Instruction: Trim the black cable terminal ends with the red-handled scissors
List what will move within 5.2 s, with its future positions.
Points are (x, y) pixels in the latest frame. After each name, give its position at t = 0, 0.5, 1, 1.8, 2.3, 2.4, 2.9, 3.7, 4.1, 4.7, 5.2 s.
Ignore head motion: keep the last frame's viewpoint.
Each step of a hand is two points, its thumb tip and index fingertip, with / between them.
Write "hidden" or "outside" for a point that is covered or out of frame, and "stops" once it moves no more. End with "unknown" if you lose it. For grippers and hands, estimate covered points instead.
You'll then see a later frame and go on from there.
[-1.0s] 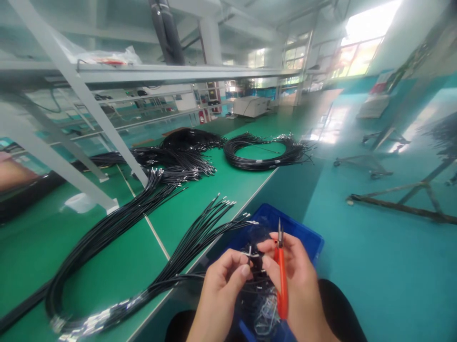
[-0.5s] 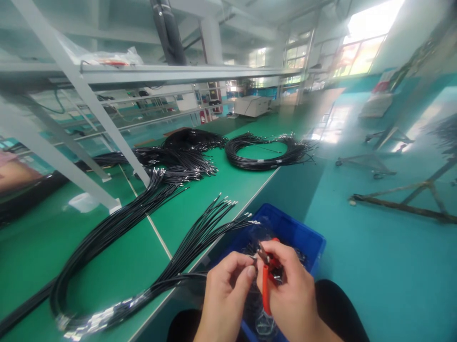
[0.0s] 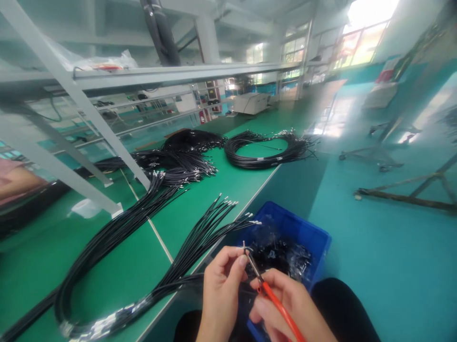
red-handled scissors: (270, 293) (271, 287) (276, 293) (283, 287) (282, 269) (278, 271) (285, 270) (295, 266) (292, 267) (284, 291) (289, 289)
black cable: (244, 252) (252, 253) (251, 253) (254, 251) (260, 267) (257, 264) (260, 265) (268, 265) (268, 267) (263, 260) (257, 261)
left hand: (247, 257)/(248, 257) (254, 261)/(257, 263) (253, 258)/(255, 260) (253, 257)/(255, 261) (259, 268)/(262, 279) (259, 268)/(260, 279) (257, 269)/(259, 280) (261, 271)/(266, 280) (260, 273)/(265, 281) (255, 265)/(260, 273) (256, 266)/(257, 275)
right hand: (248, 301)/(253, 292) (249, 280)/(252, 280) (260, 294)/(260, 292) (263, 293)/(269, 275) (259, 256)/(269, 242) (257, 259)/(266, 245) (265, 259)/(272, 244) (271, 254)/(279, 242) (269, 255)/(278, 245) (267, 283)/(270, 264) (284, 310)/(270, 296)

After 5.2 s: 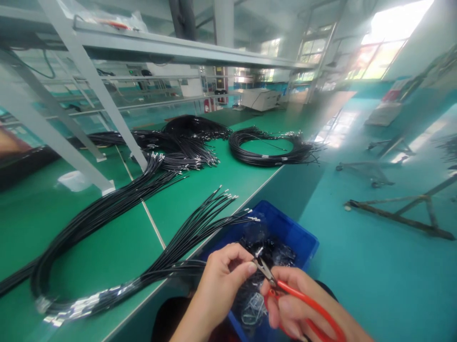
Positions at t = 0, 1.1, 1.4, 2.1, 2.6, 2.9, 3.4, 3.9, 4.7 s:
red-handled scissors: (287, 290) (280, 276) (252, 304) (310, 254) (309, 268) (312, 270) (290, 259) (288, 265) (285, 268)
black cable: (256, 257) (217, 282) hidden hidden hidden hidden hidden hidden hidden
black cable: hidden hidden hidden (243, 227) (273, 263) (263, 259) (262, 262) (261, 266) (256, 262)
left hand: (255, 263)/(255, 271) (265, 302)/(265, 302) (209, 257)/(212, 257) (214, 247)/(215, 239) (263, 268)/(270, 262) (261, 268)/(265, 269) (261, 266)/(262, 278) (263, 270)/(262, 278) (255, 259)/(253, 266)
right hand: (281, 310)/(266, 294) (263, 272)/(264, 254) (245, 298)/(242, 291) (291, 237)/(296, 230) (286, 257)/(289, 243) (287, 258)/(293, 243) (267, 251)/(275, 236) (267, 252)/(272, 241) (263, 254)/(266, 244)

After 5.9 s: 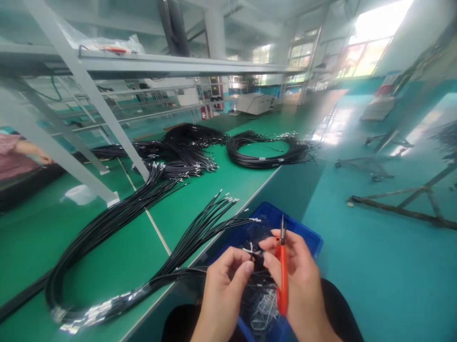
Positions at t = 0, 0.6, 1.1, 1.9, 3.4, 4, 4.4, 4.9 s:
red-handled scissors: (283, 263) (272, 282) (270, 287) (276, 292) (292, 266) (279, 282) (287, 284) (285, 277)
black cable: (252, 256) (242, 250) (249, 251) (252, 249) (266, 258) (261, 254) (252, 251) (254, 252)
left hand: (253, 261)/(253, 269) (244, 254)/(244, 258) (250, 258)/(251, 258) (251, 252)/(254, 252) (264, 262)/(266, 272) (257, 258)/(259, 267) (252, 255)/(251, 262) (253, 256)/(254, 261)
right hand: (262, 250)/(271, 234) (265, 271)/(266, 255) (246, 287)/(249, 278) (257, 299)/(260, 289) (269, 251)/(278, 242) (269, 266)/(273, 251) (282, 296)/(266, 286) (277, 277)/(267, 284)

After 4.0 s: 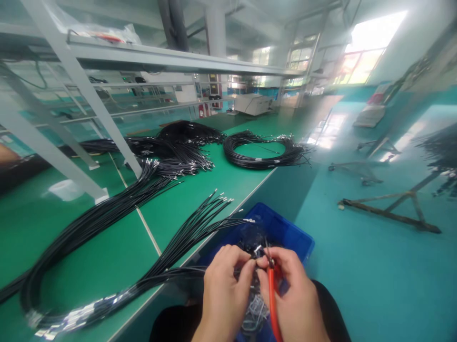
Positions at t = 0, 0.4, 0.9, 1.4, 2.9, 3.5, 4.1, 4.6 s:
red-handled scissors: (272, 285) (280, 288) (278, 281) (287, 288) (293, 267) (285, 262) (273, 269) (274, 264)
black cable: (254, 256) (246, 254) (247, 255) (244, 251) hidden hidden hidden hidden
black cable: hidden hidden hidden hidden (260, 261) (259, 264) (248, 261) (247, 261)
left hand: (250, 260)/(252, 269) (245, 257)/(244, 264) (246, 259)/(247, 264) (244, 257)/(245, 263) (255, 265)/(260, 270) (258, 268)/(261, 274) (247, 258)/(249, 268) (245, 260)/(243, 266)
right hand: (262, 269)/(267, 253) (274, 301)/(258, 289) (270, 281)/(259, 287) (268, 298)/(267, 286) (270, 255)/(277, 239) (265, 251)/(271, 239) (255, 258)/(259, 246) (258, 257)/(259, 244)

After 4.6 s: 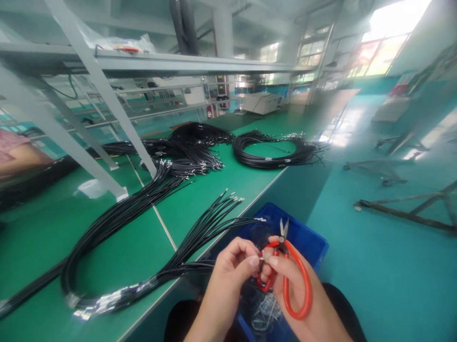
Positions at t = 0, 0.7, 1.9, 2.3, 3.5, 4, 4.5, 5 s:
red-handled scissors: (288, 261) (287, 260) (275, 278) (271, 284) (277, 285) (279, 282) (291, 280) (294, 265)
black cable: (260, 257) (260, 255) (250, 249) (249, 248) (253, 248) (255, 249) (261, 248) (268, 258)
left hand: (259, 256)/(257, 262) (262, 265)/(265, 268) (255, 258)/(252, 257) (251, 255)/(252, 256) (253, 252)/(255, 254) (254, 253)/(258, 258) (257, 254)/(263, 254) (263, 261)/(265, 271)
right hand: (271, 254)/(272, 242) (271, 247)/(271, 238) (265, 263)/(267, 250) (252, 291)/(254, 282) (259, 295)/(262, 286) (257, 281)/(261, 279) (270, 284)/(275, 266) (269, 249)/(281, 241)

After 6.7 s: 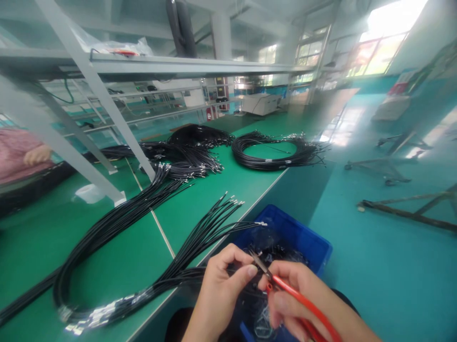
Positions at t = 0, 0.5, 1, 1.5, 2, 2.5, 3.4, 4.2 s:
red-handled scissors: (284, 288) (273, 280) (275, 281) (304, 274) (311, 272) (302, 269) (292, 274) (287, 265)
black cable: (255, 261) (227, 288) hidden hidden hidden hidden hidden hidden
black cable: hidden hidden (211, 243) (285, 273) (277, 270) (273, 270) (265, 268) (259, 263)
left hand: (256, 265)/(254, 272) (272, 321)/(274, 323) (197, 244)/(199, 250) (274, 269)/(281, 273) (275, 274)/(279, 286) (276, 275)/(275, 288) (262, 265)/(260, 273) (262, 272)/(264, 283)
right hand: (267, 297)/(261, 289) (265, 275)/(263, 260) (266, 271)/(268, 261) (282, 259)/(286, 245) (284, 260)/(292, 244) (282, 259)/(285, 246) (275, 264)/(276, 251) (270, 252)/(270, 241)

